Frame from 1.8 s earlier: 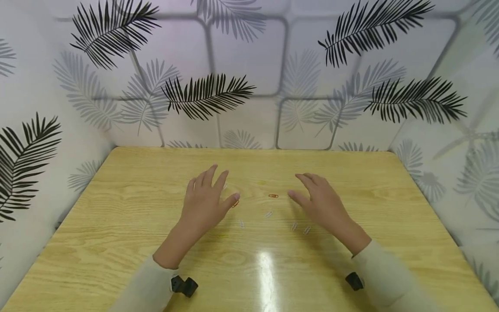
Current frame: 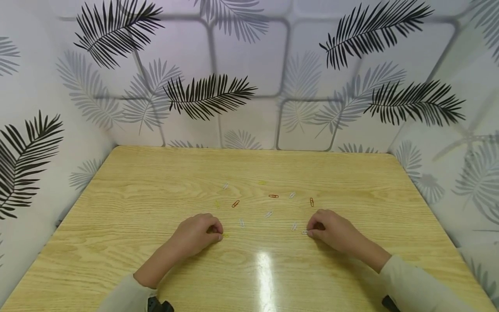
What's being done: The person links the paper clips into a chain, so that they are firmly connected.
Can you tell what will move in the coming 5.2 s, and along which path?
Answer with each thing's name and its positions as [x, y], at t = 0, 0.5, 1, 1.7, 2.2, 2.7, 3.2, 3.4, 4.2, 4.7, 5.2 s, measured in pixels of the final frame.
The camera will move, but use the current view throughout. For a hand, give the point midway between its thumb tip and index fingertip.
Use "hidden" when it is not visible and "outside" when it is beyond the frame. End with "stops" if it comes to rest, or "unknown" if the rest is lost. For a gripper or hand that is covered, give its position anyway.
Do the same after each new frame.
yellow paper clip: [225, 235] [226, 234] [238, 231] [250, 229] [258, 231] [260, 229] [260, 229] [262, 228] [264, 227] [265, 226] [267, 220]
white paper clip: [306, 231] [305, 228] [296, 222] [275, 225] [268, 225] [268, 226] [269, 226] [269, 226] [271, 227] [271, 225] [273, 220]
left hand: [225, 230] [228, 231] [241, 226] [251, 224] [258, 227] [259, 228] [258, 226] [259, 224] [261, 224] [262, 220] [267, 218]
right hand: [304, 226] [303, 223] [295, 218] [277, 222] [271, 222] [273, 223] [273, 224] [272, 225] [276, 225] stops

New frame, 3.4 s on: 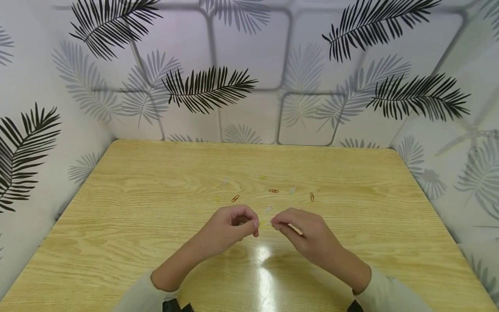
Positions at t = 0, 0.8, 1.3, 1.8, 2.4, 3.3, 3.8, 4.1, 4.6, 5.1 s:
yellow paper clip: [262, 224] [264, 223] [265, 221] [267, 216] [266, 214] [266, 216] [267, 218] [264, 216] [265, 219] [265, 223]
white paper clip: [269, 222] [271, 223] [271, 220] [273, 216] [273, 215] [272, 216] [276, 214] [274, 214] [271, 215] [270, 218]
left hand: [259, 220] [261, 220] [263, 216] [267, 214] [268, 213] [267, 216] [265, 217] [260, 213] [264, 212] [268, 216]

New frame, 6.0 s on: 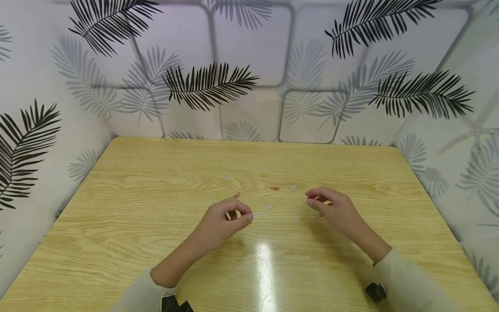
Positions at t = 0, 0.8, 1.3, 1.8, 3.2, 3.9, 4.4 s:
white paper clip: [296, 218] [296, 218] [296, 217] [285, 213] [276, 211] stops
right hand: [303, 195] [293, 213] [293, 212] [285, 210] [277, 209] stops

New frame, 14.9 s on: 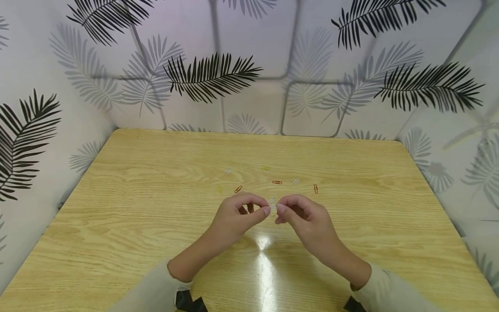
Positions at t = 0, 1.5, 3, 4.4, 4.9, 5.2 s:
red paper clip: [316, 188] [316, 188] [316, 188] [286, 201] [277, 206] [276, 205]
right hand: [277, 205] [312, 181] [312, 188] [287, 195] [282, 198] [281, 198]

